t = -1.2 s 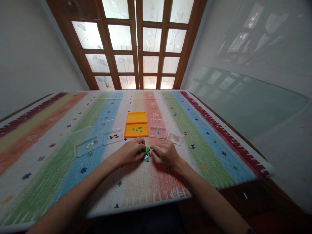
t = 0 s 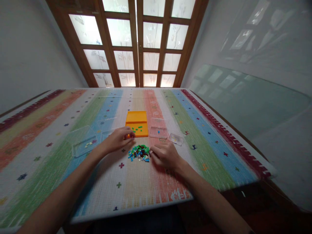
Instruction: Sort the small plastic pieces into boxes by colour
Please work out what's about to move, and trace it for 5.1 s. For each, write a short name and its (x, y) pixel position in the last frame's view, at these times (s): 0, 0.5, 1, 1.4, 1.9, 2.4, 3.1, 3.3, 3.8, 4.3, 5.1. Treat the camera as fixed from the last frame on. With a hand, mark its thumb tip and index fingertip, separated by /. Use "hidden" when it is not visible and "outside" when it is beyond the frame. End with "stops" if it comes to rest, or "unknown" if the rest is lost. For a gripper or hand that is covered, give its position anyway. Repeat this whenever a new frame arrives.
left hand: (133, 138)/(133, 140) (130, 150)/(132, 154) (129, 150)/(130, 153) (131, 152)/(131, 154) (131, 152)/(132, 155) (131, 152)/(131, 155) (132, 151)/(131, 154) (133, 150)/(131, 153) (130, 149)/(132, 149) (133, 154)/(133, 153) (132, 153)/(132, 153)

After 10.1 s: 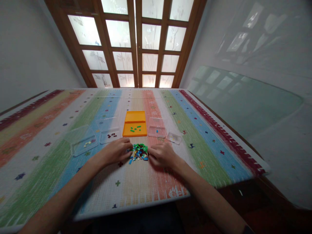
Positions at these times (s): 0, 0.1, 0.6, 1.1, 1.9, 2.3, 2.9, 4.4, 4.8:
small green plastic piece: hidden hidden hidden hidden hidden (133, 138) (144, 127) stops
tiny blue plastic piece: hidden hidden hidden hidden hidden hidden hidden (125, 150) (142, 132)
left hand: (131, 151)/(131, 153) (131, 151)/(131, 154) (129, 150)/(129, 155) (128, 151)/(130, 155) (126, 150)/(128, 155) (132, 139)/(131, 143) (142, 127)/(141, 131) (122, 151)/(124, 154) (141, 134)/(141, 135)

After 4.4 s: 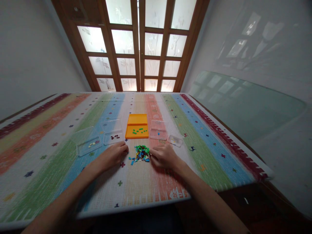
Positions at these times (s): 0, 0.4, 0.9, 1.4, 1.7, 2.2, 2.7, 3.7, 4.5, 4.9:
tiny blue plastic piece: (128, 151) (144, 134) (156, 132) stops
left hand: (124, 152)/(127, 156) (143, 136)/(143, 137) (154, 132)/(154, 134) (148, 136)/(148, 139) (129, 157)/(130, 161) (129, 160)/(131, 161) (129, 161)/(131, 162) (129, 161)/(133, 162) (131, 165)/(130, 165) (133, 165)/(133, 161)

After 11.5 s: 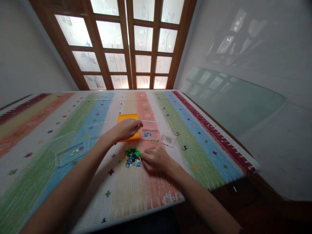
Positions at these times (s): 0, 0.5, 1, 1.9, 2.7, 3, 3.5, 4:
left hand: (139, 128)/(142, 129) (126, 153)/(130, 154) (125, 159)/(128, 162) (126, 162)/(127, 164) (125, 161)/(126, 164) (125, 163)/(127, 165) (127, 163)/(127, 166) (124, 163)/(127, 166)
right hand: (143, 159)/(144, 160) (142, 158)/(141, 158) (141, 159)/(141, 158) (136, 163)/(132, 161) (133, 162)/(132, 161) (134, 163)/(132, 162) stops

